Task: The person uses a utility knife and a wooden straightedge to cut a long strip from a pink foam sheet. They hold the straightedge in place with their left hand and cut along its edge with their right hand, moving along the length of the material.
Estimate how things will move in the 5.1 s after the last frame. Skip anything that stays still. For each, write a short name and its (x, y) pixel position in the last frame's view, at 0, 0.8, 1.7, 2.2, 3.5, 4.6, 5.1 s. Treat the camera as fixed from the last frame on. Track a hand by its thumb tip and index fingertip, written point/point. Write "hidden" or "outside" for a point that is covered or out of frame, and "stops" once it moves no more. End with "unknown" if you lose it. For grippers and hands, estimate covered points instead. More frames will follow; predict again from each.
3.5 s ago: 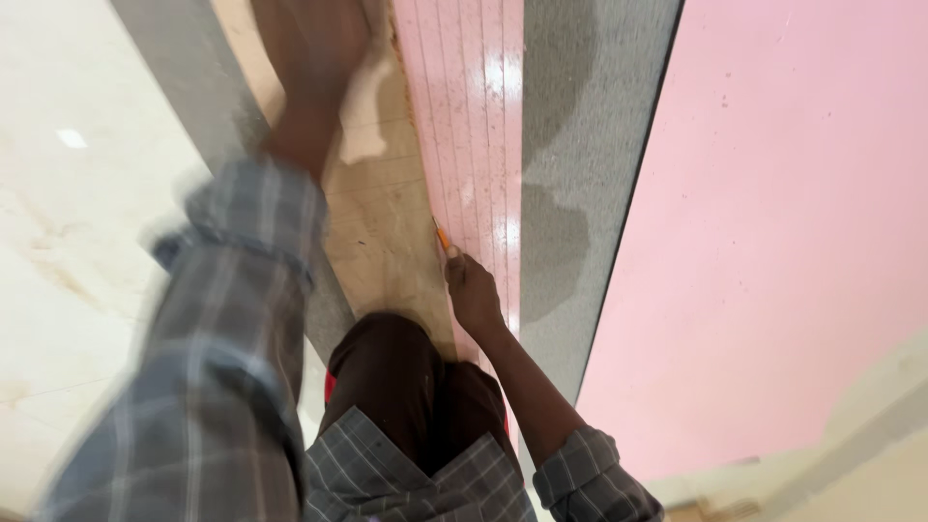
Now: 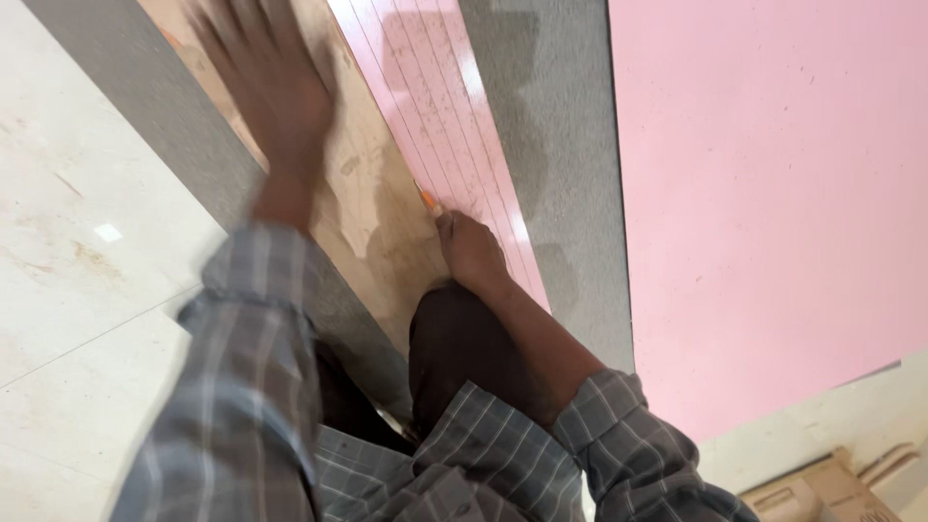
orange utility knife: (432, 204) (377, 88) (474, 297) (373, 84) (479, 306) (502, 372) (505, 379)
left hand: (317, 26)/outside (367, 130)/(324, 83) (374, 140)/(332, 93) (367, 129)/(324, 79) (407, 200)/(366, 167) (421, 256)/(397, 243) unknown
right hand: (439, 209)/(445, 228) (395, 96)/(405, 138) (487, 302)/(488, 319) (391, 97)/(394, 131) (489, 315)/(490, 330) (497, 394)/(514, 387) (500, 397)/(517, 390)

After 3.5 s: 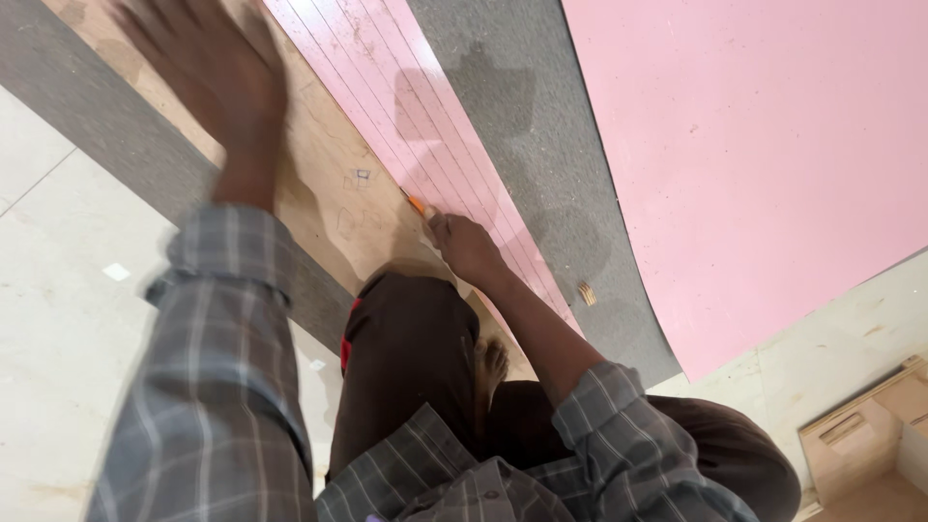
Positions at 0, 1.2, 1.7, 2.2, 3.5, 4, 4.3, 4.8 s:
orange utility knife: (420, 207) (472, 296) (476, 303) (465, 307) (374, 131) (343, 98) (345, 90) (411, 189)
left hand: (280, 54)/(212, 11) (337, 154)/(308, 145) unknown
right hand: (432, 213)/(444, 240) (471, 324)/(491, 313) (476, 328)/(495, 316) (474, 327)/(486, 315) (391, 136)/(390, 158) (356, 96)/(370, 132) (356, 95)/(362, 97) (422, 197)/(431, 209)

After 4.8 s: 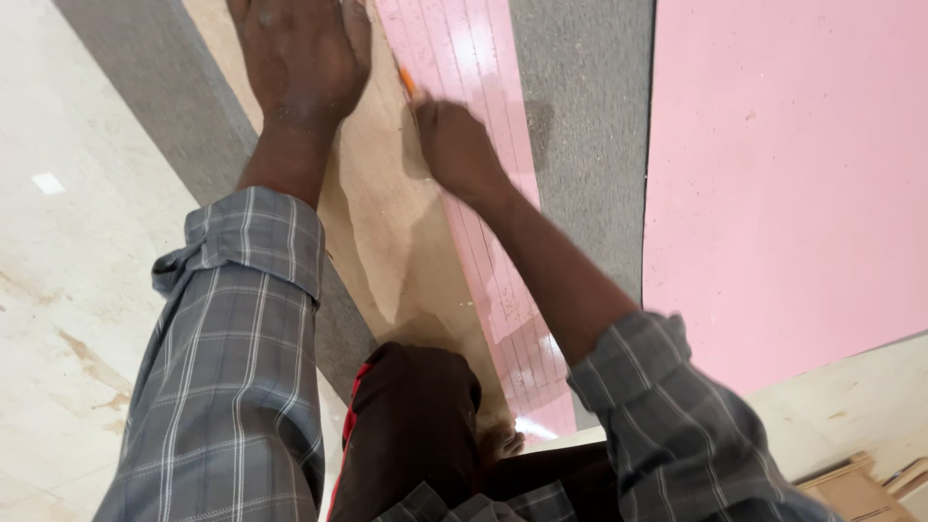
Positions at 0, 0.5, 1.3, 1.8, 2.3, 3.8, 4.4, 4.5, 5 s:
orange utility knife: (409, 83) (465, 253) outside (436, 169) (489, 320) (401, 52) (408, 85) (420, 118) (498, 358)
right hand: (421, 92)/(426, 125) (477, 263)/(479, 282) outside/(392, 45) (447, 188)/(450, 208) (502, 329)/(503, 348) (416, 61)/(417, 104) (422, 94)/(421, 130) (435, 135)/(432, 161) (503, 364)/(502, 371)

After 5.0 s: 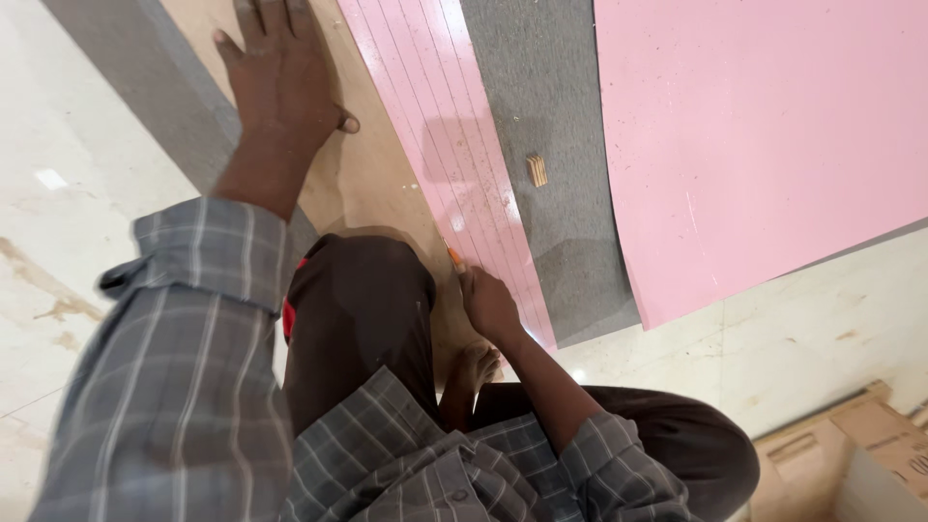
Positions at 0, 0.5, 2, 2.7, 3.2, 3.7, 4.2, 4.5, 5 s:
orange utility knife: (457, 260) (428, 161) (478, 293) (433, 202) (493, 336) (473, 280) (503, 352) (498, 330) (511, 362)
left hand: (353, 125)/outside (382, 201)/(329, 80) (412, 246)/(382, 168) (423, 274)/(387, 180) (419, 267)/(384, 181) stops
right hand: (460, 263)/(463, 275) (439, 171)/(442, 194) (492, 300)/(493, 313) (444, 212)/(442, 230) (501, 349)/(499, 360) (483, 293)/(481, 293) (514, 361)/(510, 371) (507, 341)/(506, 347) (520, 374)/(516, 385)

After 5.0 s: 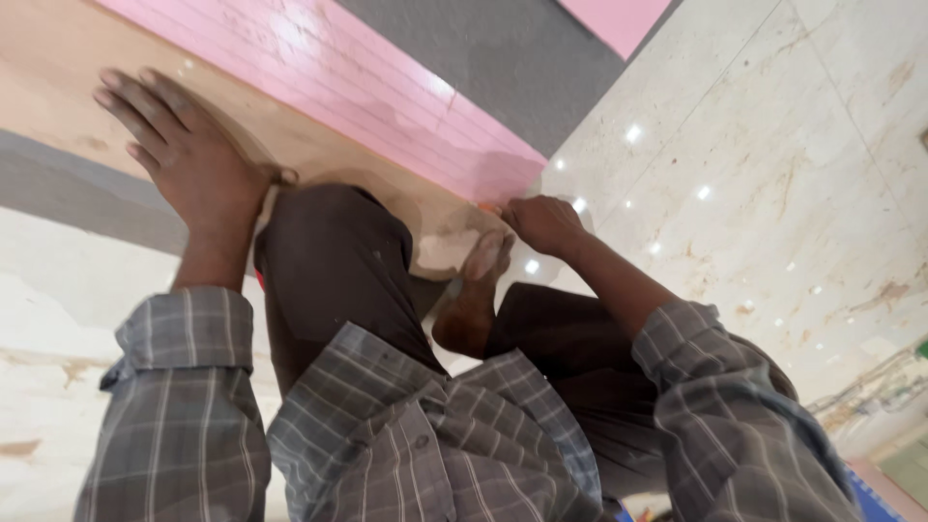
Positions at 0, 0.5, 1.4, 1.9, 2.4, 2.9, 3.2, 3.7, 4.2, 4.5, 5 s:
orange utility knife: (492, 207) (493, 210) (506, 213) (500, 217) (504, 211) (479, 208) (510, 218) (521, 219) (520, 225) (512, 223) (522, 226)
left hand: (292, 162)/(140, 81) (294, 165)/(143, 80) (293, 169)/(143, 84) (291, 179)/(148, 92) (289, 171)/(138, 82) (272, 181)/(136, 92) (270, 184)/(144, 95) (265, 180)/(143, 90) (264, 184)/(144, 94) (264, 183)/(137, 93) (266, 175)/(134, 82)
right hand: (504, 214)/(515, 228) (503, 213)/(513, 226) (516, 215)/(536, 234) (510, 216)/(500, 219) (517, 209)/(529, 227) (499, 213)/(503, 224) (525, 222)/(533, 238) (534, 223)/(540, 234) (530, 231)/(542, 245) (525, 227)/(532, 238) (533, 228)/(538, 241)

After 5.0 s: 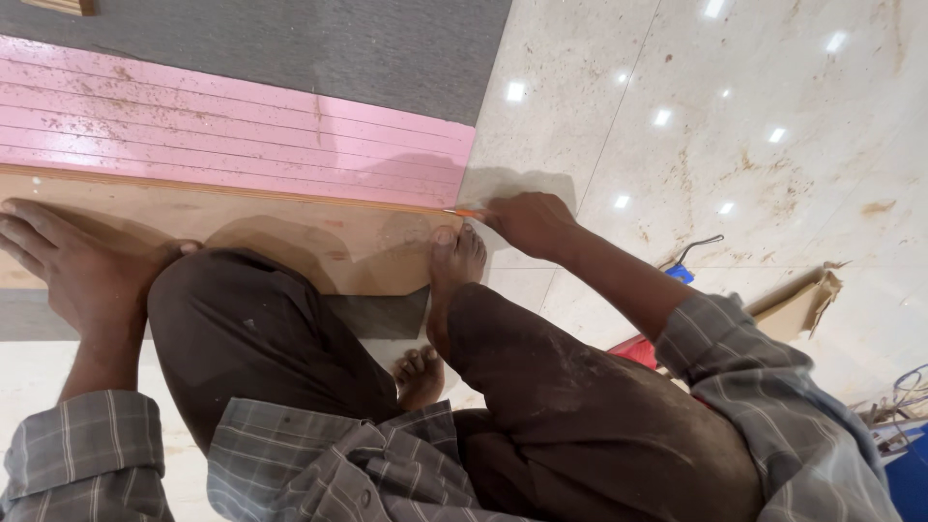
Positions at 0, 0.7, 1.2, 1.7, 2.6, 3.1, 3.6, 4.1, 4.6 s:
orange utility knife: (467, 213) (425, 202) (443, 207) (448, 205) (455, 216) (444, 209) (462, 216) stops
left hand: (185, 246)/(9, 212) (421, 217)/(412, 205) (423, 205)/(423, 192) (431, 198)/(432, 194) (438, 217)/(437, 207) (429, 212)/(421, 205) (452, 218)/(442, 207) (447, 213)/(439, 206) (434, 214)/(442, 202)
right hand: (475, 214)/(497, 224) (413, 267)/(417, 267) (450, 247)/(457, 242) (473, 217)/(476, 217) stops

